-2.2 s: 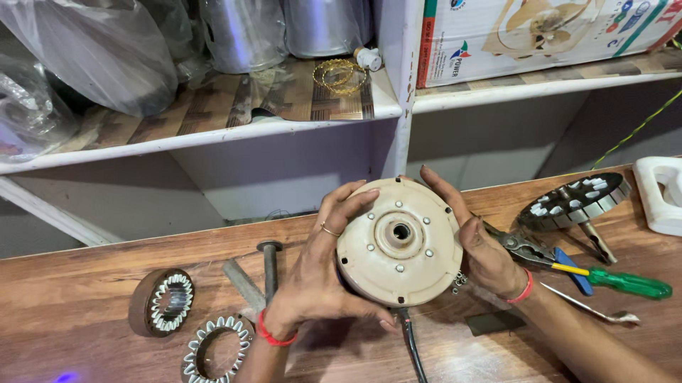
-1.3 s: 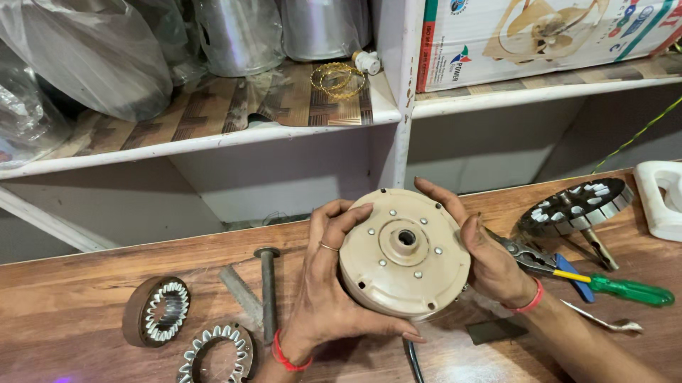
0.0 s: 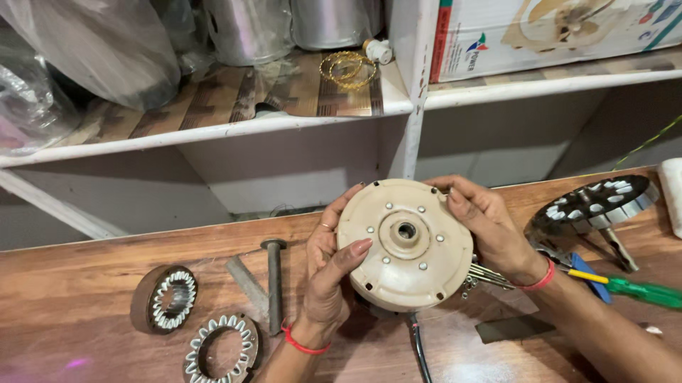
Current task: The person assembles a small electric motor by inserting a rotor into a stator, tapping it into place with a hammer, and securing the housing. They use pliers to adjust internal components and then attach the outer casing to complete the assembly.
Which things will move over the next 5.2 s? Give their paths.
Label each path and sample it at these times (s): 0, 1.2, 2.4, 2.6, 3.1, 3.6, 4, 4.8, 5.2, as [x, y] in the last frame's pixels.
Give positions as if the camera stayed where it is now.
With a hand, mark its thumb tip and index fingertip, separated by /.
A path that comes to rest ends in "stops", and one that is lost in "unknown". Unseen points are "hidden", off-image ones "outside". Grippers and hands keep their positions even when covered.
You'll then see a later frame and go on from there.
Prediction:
beige motor end cover: [405, 244] [396, 255] [391, 261] stops
left hand: [366, 246]/[361, 192] [355, 231]/[364, 206] [358, 232]/[372, 213] [357, 232]/[372, 214] [362, 235]/[373, 215] [362, 236]/[373, 216] [364, 237]/[373, 217] stops
right hand: [451, 194]/[420, 191] [455, 233]/[425, 225] [440, 246]/[428, 233] [435, 246]/[427, 233] [433, 249]/[426, 234] [432, 250]/[423, 232] [431, 251]/[425, 232] [425, 247]/[427, 235] [416, 248]/[426, 237]

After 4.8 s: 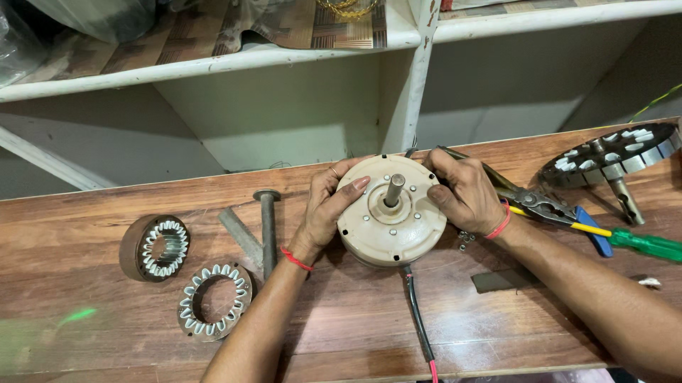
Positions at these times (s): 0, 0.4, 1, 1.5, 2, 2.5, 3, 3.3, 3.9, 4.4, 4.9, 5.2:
beige motor end cover: [391, 207] [392, 208] [395, 208] [392, 210] [390, 211] [393, 210] [371, 204] [357, 214] [362, 211] [362, 218] [361, 220] [357, 215]
motor body with shaft and cables: hidden hidden [393, 265] [392, 266] [392, 263] [449, 236] [423, 228] [399, 225] [402, 218] [402, 223] [403, 222] [402, 215]
left hand: [365, 181]/[376, 162] [366, 183]/[375, 162] [363, 187]/[380, 186] [362, 194]/[363, 157] [358, 193]/[364, 152] [358, 183]/[381, 152] [347, 161]/[371, 160] [330, 164]/[360, 172] [344, 167]/[356, 178] [344, 188]/[351, 189] [338, 259]/[324, 218] [403, 259]/[335, 214]
right hand: [430, 188]/[433, 178] [421, 190]/[431, 180] [436, 153]/[422, 160] [432, 161]/[419, 184] [420, 169]/[397, 165] [420, 165]/[424, 165] [370, 159]/[420, 149] [334, 181]/[398, 155] [342, 195]/[397, 160] [346, 217]/[337, 185] [344, 219]/[339, 188] [436, 174]/[425, 152]

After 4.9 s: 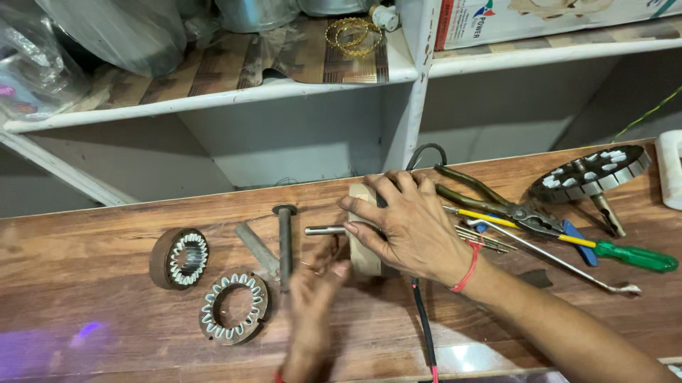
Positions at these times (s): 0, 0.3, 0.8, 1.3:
left hand: [344, 267]/[329, 230] [402, 266]/[340, 227] [397, 266]/[339, 229] [390, 269]/[339, 231]
right hand: [349, 231]/[344, 203] [429, 190]/[419, 171] [454, 239]/[456, 229] [460, 226]/[458, 212]

